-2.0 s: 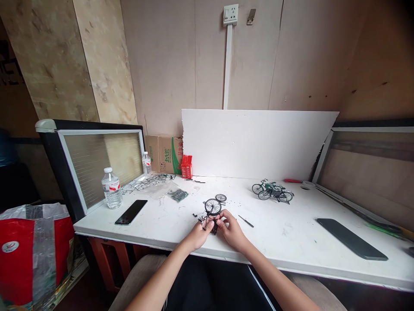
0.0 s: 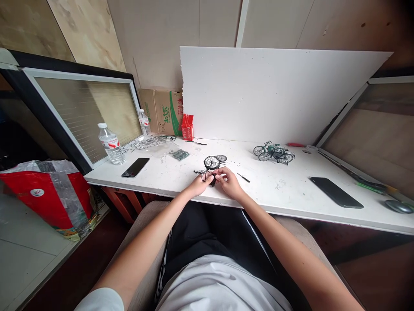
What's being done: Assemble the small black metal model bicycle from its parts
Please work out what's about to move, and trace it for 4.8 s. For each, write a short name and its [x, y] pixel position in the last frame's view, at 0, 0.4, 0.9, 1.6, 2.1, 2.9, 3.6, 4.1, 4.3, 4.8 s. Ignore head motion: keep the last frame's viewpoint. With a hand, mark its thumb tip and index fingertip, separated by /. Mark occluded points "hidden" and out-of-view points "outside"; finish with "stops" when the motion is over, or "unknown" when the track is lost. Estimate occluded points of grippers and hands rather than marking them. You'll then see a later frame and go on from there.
partly assembled black model bicycle: [210, 170] [210, 169] [207, 169] [205, 169] [204, 168] [200, 166] [200, 167] [204, 169] [207, 170] [207, 171]
left hand: [216, 176]/[217, 179] [215, 176]/[216, 177] [214, 173]/[216, 177] [213, 173]/[214, 174] [212, 172]/[213, 173] [207, 170]/[208, 173] [206, 170]/[208, 172] [212, 173]/[215, 174] [214, 174]/[216, 177] [215, 175]/[216, 178]
right hand: [216, 175]/[214, 174] [216, 175]/[214, 173] [217, 171]/[215, 173] [215, 174]/[215, 175] [214, 173]/[214, 173] [231, 167]/[229, 166] [233, 174]/[229, 171] [219, 173]/[221, 167] [218, 173]/[220, 171] [216, 175]/[218, 173]

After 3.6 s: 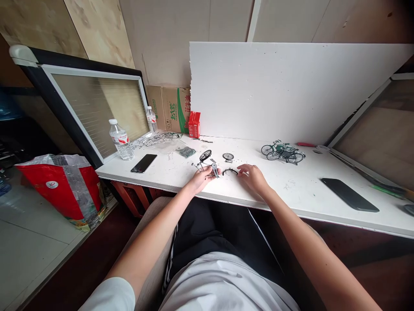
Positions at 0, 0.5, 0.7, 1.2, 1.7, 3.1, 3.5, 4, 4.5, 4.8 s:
partly assembled black model bicycle: [208, 164] [212, 166] [215, 168] [215, 169] [216, 169] [216, 170] [216, 170] [216, 170] [214, 169] [208, 165]
left hand: [214, 167]/[216, 170] [220, 171]/[223, 172] [222, 172]/[224, 175] [223, 173]/[224, 176] [224, 174]/[224, 178] [223, 172]/[224, 178] [224, 174]/[226, 175] [224, 177]/[227, 175] [224, 175]/[224, 173] [216, 168]/[217, 169]
right hand: [240, 173]/[237, 169] [228, 171]/[230, 165] [226, 171]/[228, 169] [224, 173]/[226, 171] [225, 173]/[226, 172] [225, 174]/[225, 171] [225, 174]/[224, 172] [225, 175]/[224, 172] [225, 175]/[226, 168] [244, 169]/[243, 161]

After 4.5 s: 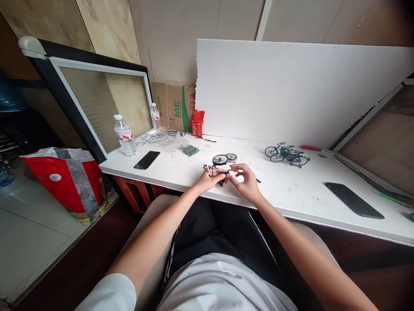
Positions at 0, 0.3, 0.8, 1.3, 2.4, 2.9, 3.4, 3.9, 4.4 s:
partly assembled black model bicycle: [218, 168] [212, 164] [210, 165] [209, 164] [213, 166] stops
small thin screwdriver: [257, 180] hidden hidden hidden hidden hidden [254, 177] [252, 172] [247, 168]
left hand: [227, 175]/[227, 173] [220, 168]/[221, 169] [219, 168]/[221, 167] [217, 167]/[219, 166] [223, 171]/[223, 169] stops
right hand: [229, 175]/[230, 169] [247, 170]/[247, 162] [239, 175]/[235, 176] [242, 173]/[238, 170] [237, 176]/[236, 167] [244, 176]/[246, 162] [253, 172]/[253, 172] [255, 170]/[255, 171] [247, 168]/[244, 169]

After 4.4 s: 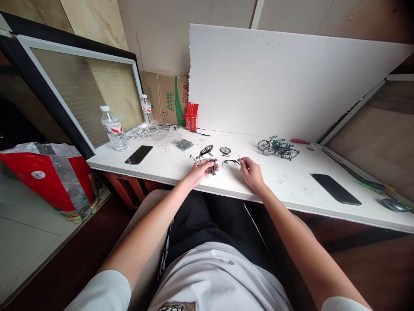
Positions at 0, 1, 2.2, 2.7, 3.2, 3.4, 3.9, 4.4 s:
small thin screwdriver: [241, 161] [237, 167] [227, 162] [227, 161] [226, 160] [230, 154] [224, 153] [219, 155]
right hand: [240, 161]/[238, 162] [234, 168]/[233, 165] [225, 164]/[225, 164] [225, 164]/[228, 164] [227, 161]/[228, 160] [228, 153]/[230, 155] [223, 152]/[224, 156] [216, 154]/[217, 158]

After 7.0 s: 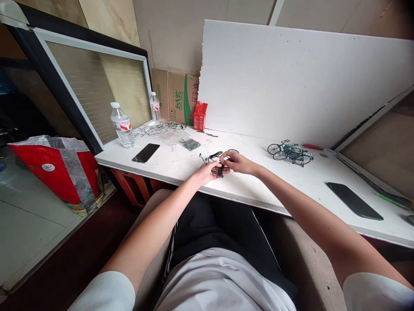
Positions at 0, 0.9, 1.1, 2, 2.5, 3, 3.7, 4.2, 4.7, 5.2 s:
small thin screwdriver: [224, 159] [239, 163] [242, 163] [234, 170] stops
right hand: [220, 161]/[221, 163] [242, 164]/[242, 164] [244, 168]/[244, 166] [237, 172]/[235, 172] [237, 172]/[235, 172] [236, 173]/[233, 173] [237, 173]/[232, 171] [235, 174]/[234, 179] [234, 174]/[233, 174] [236, 174]/[233, 168]

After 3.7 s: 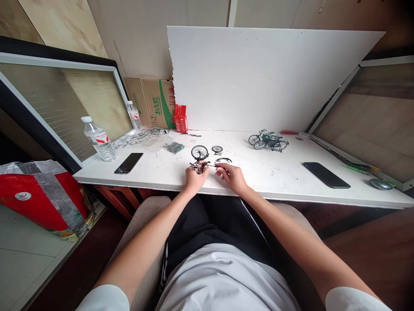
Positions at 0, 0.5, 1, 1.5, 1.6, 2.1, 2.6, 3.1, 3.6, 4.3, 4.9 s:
partly assembled black model bicycle: [199, 161] [200, 161] [200, 161] [202, 162] [201, 161] [202, 162] [201, 162] [204, 163] [203, 163] [204, 165] [207, 167]
right hand: [219, 168]/[215, 166] [216, 169]/[218, 174] [216, 170]/[216, 169] [218, 169]/[215, 164] [217, 170]/[216, 164] [218, 170]/[215, 166] [216, 172]/[218, 170] [216, 171]/[218, 173] [216, 173]/[216, 171] [219, 172]/[214, 171] [220, 170]/[217, 174]

